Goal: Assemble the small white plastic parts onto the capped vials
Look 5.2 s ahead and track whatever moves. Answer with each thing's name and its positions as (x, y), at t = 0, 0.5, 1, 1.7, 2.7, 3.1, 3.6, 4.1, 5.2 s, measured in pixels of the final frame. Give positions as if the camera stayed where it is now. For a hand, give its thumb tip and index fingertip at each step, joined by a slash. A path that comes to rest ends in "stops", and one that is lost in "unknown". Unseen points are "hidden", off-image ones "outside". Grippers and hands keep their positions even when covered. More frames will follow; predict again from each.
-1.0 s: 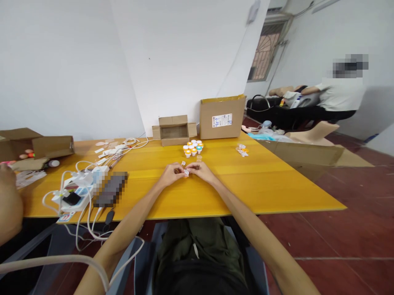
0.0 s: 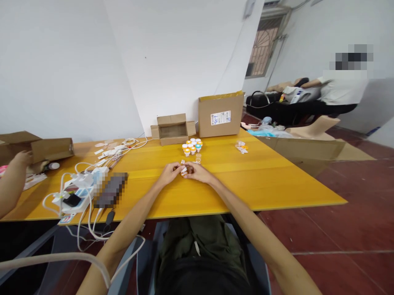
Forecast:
left hand: (185, 166)/(181, 174) (185, 166)/(180, 174) (186, 167)/(182, 173) (187, 171)/(184, 177) (187, 173)/(186, 176) (186, 174)/(186, 176) (187, 174)/(186, 174) stops

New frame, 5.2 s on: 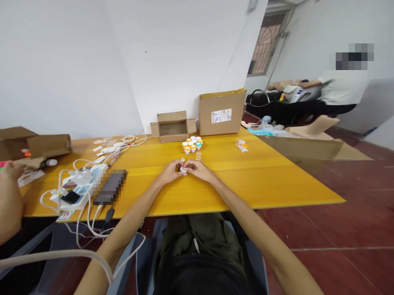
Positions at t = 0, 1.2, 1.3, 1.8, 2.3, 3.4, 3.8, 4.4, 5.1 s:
round white plastic cap: (183, 170) (183, 170) (184, 170) (181, 167) (172, 162) hidden hidden (171, 160) hidden
left hand: (189, 174)/(184, 170) (189, 174)/(186, 169) (189, 174)/(185, 169) (184, 170)/(182, 167) (174, 164)/(174, 161) (181, 163)/(181, 165) (179, 163)/(179, 165) (183, 165)/(184, 167) (183, 165)/(178, 167)
right hand: (181, 170)/(182, 171) (184, 168)/(182, 171) (187, 164)/(184, 168) (196, 161)/(192, 160) (193, 163)/(191, 165) (183, 164)/(180, 164) (183, 164)/(180, 163) (183, 166)/(181, 165) (179, 165)/(178, 164)

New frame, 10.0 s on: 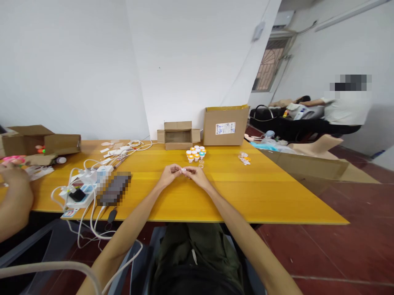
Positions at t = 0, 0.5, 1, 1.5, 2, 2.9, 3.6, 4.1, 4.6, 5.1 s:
small white plastic insert: (183, 170) (184, 170) (184, 170) (184, 170) (185, 170) (184, 171) (179, 165) (178, 164) (181, 167) (183, 170)
tiny thin metal piece: hidden hidden hidden hidden hidden hidden (198, 170) (189, 172) (187, 172) (185, 170)
right hand: (181, 172)/(178, 173) (180, 172)/(177, 174) (180, 172)/(179, 173) (180, 172)/(178, 172) (180, 172)/(177, 173) (181, 172)/(178, 174) (196, 168)/(197, 167) (190, 172)/(190, 173) (183, 172)/(184, 172) (182, 171)/(184, 171)

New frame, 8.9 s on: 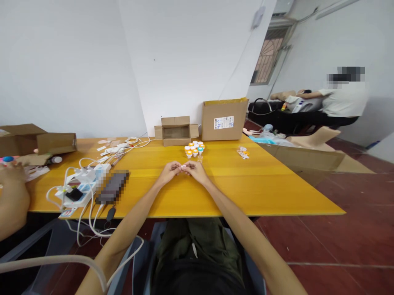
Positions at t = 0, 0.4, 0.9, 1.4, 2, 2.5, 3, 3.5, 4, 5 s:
round white plastic cap: hidden hidden hidden hidden hidden (174, 164) (181, 169) stops
left hand: (184, 169)/(181, 170) (184, 167)/(182, 168) (184, 168)/(182, 169) (184, 168)/(181, 169) (182, 167)/(181, 167) (176, 168)/(176, 159) (185, 174)/(184, 167) (186, 175)/(184, 169) stops

